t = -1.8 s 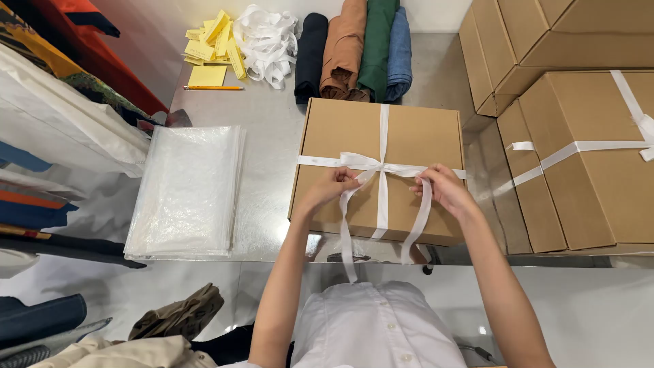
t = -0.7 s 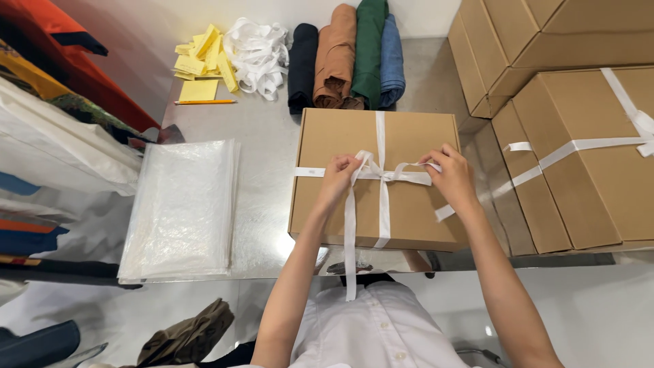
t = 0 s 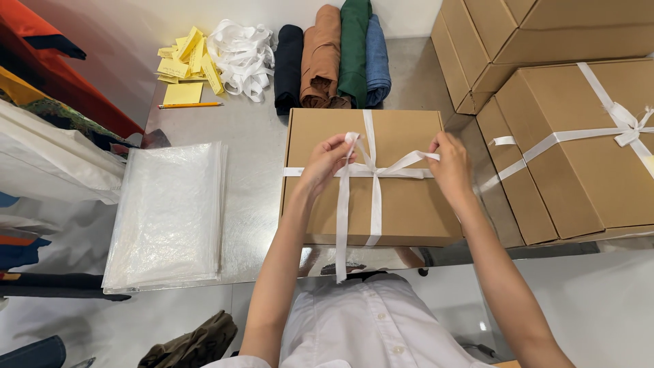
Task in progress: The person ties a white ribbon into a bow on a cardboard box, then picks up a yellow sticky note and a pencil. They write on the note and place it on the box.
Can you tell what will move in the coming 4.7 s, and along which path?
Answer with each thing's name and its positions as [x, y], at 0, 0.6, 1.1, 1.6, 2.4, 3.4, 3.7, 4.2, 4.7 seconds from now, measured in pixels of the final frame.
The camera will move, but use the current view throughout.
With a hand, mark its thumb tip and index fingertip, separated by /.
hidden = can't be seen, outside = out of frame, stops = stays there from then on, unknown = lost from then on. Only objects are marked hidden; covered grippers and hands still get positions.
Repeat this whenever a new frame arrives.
left hand: [355, 139]/[359, 137] [366, 159]/[365, 165] [353, 144]/[356, 154] [359, 142]/[353, 145] [363, 141]/[365, 143] [352, 141]/[357, 147] [361, 150]/[357, 139] [369, 155]/[370, 146] [366, 155]/[368, 153]
right hand: [430, 160]/[434, 153] [392, 182]/[395, 184] [405, 168]/[394, 168] [393, 172]/[393, 174] [378, 156]/[380, 158] [394, 144]/[394, 143] [386, 155]/[386, 144] stops

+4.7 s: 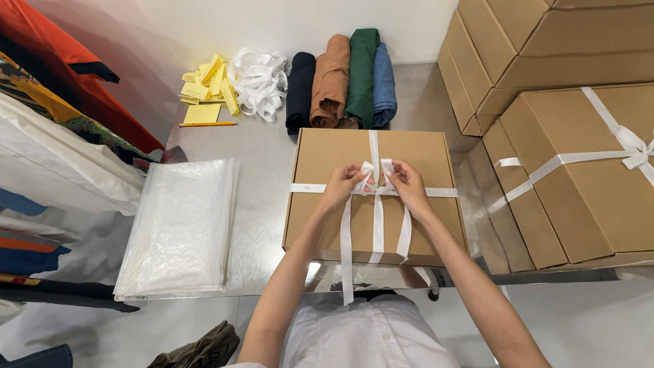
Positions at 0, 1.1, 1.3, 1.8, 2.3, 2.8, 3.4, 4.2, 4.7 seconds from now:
left hand: [368, 172]/[369, 170] [371, 173]/[367, 179] [377, 180]/[369, 175] [380, 180]/[369, 170] [381, 181]/[374, 177] [379, 176]/[370, 174] [371, 173]/[365, 175] stops
right hand: [386, 172]/[385, 160] [378, 174]/[376, 169] [379, 177]/[385, 170] [378, 184]/[371, 168] [376, 188]/[377, 179] [369, 187]/[372, 177] [369, 178]/[374, 175] [379, 174]/[383, 174] [366, 182]/[374, 173]

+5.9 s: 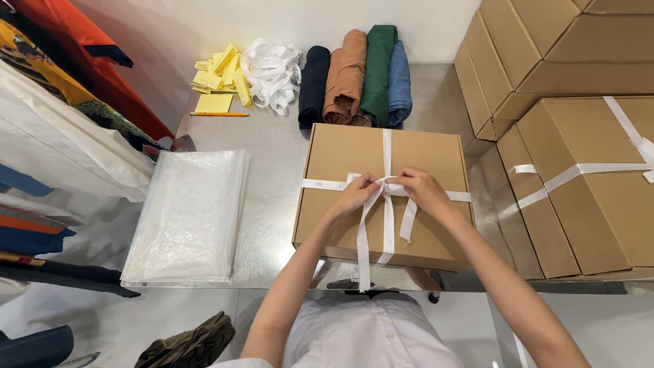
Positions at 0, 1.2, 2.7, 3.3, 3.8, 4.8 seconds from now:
left hand: [380, 184]/[380, 187] [377, 167]/[376, 167] [362, 160]/[361, 157] [385, 181]/[382, 181] [397, 202]/[385, 206] [386, 212]/[371, 192]
right hand: [405, 185]/[391, 183] [405, 197]/[392, 193] [416, 216]/[415, 217] [423, 209]/[424, 198] [423, 213]/[425, 197] [439, 210]/[444, 197]

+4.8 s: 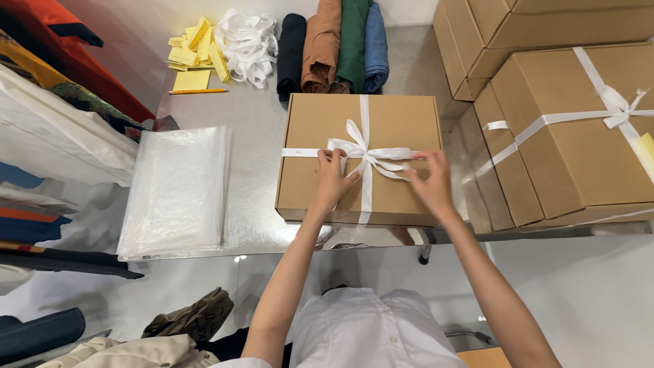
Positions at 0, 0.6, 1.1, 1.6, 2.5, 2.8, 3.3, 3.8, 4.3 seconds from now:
left hand: [359, 176]/[344, 158] [317, 166]/[314, 158] [352, 175]/[353, 159] [296, 164]/[300, 158] [163, 127]/[175, 125] [176, 124]/[183, 129] [159, 121]/[162, 135] [142, 111]/[153, 118] [150, 113]/[159, 119]
right hand: [407, 170]/[411, 157] [420, 158]/[416, 150] [414, 162]/[410, 157] [402, 145]/[396, 136] [329, 78]/[330, 71] [278, 81]/[278, 76] [229, 102]/[223, 97] [219, 100]/[210, 88] [227, 103]/[226, 101]

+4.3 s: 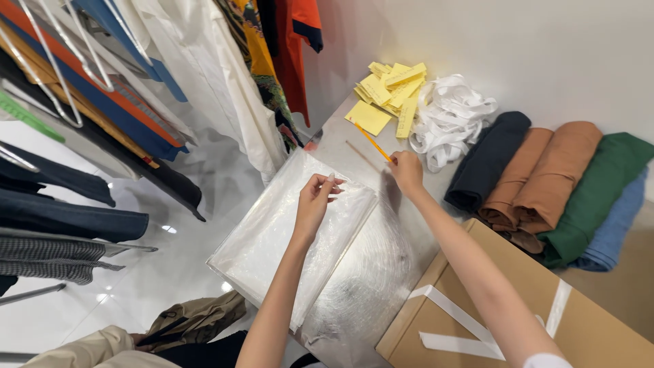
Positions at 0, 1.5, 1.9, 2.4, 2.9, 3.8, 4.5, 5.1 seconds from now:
yellow pencil: [373, 142] [442, 125] [440, 125] [439, 127] [454, 135] [560, 316] outside outside
folded yellow sticky note: hidden [375, 90] [375, 90] [375, 89] [396, 87] [500, 265] outside outside
left hand: [333, 176]/[336, 186] [396, 124]/[388, 109] [396, 129]/[395, 113] [386, 128]/[385, 108] [401, 129]/[397, 103] [441, 264]/[460, 254] outside outside/[581, 362]
right hand: [389, 165]/[390, 162] [427, 150]/[428, 153] [424, 152]/[426, 154] [423, 153]/[426, 155] [431, 155]/[431, 155] [513, 266]/[525, 258] outside [589, 366]/[623, 354]

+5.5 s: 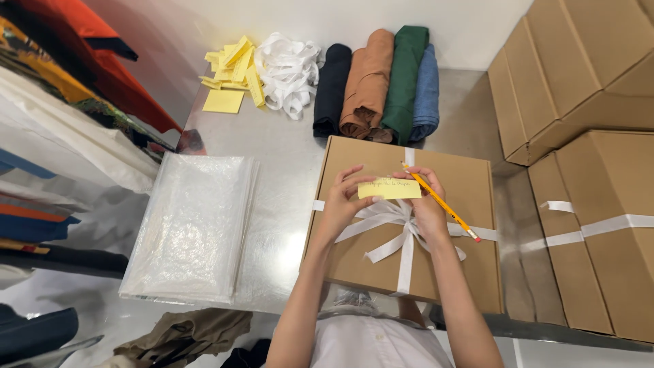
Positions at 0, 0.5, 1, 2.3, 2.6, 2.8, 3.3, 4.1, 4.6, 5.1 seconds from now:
yellow pencil: [440, 201] [433, 198] [376, 205] [403, 194] [399, 195] [398, 198] [394, 202] [390, 206] [381, 204] [386, 205]
folded yellow sticky note: [389, 188] [354, 181] [319, 194] [346, 190] [344, 192] [344, 190] [348, 195] [342, 192] stops
left hand: [381, 201]/[375, 178] [345, 191]/[338, 173] [319, 202]/[311, 180] [346, 201]/[345, 184] [345, 205]/[342, 194] [344, 203]/[342, 202] [356, 206]/[346, 184] [341, 186]/[338, 165] [337, 181]/[336, 166] [343, 185]/[341, 173]
right hand: [401, 184]/[412, 170] [400, 164]/[405, 160] [338, 193]/[350, 171] [363, 183]/[378, 157] [360, 184]/[375, 160] [360, 182]/[374, 161] [356, 178]/[369, 168] [351, 178]/[364, 170] stops

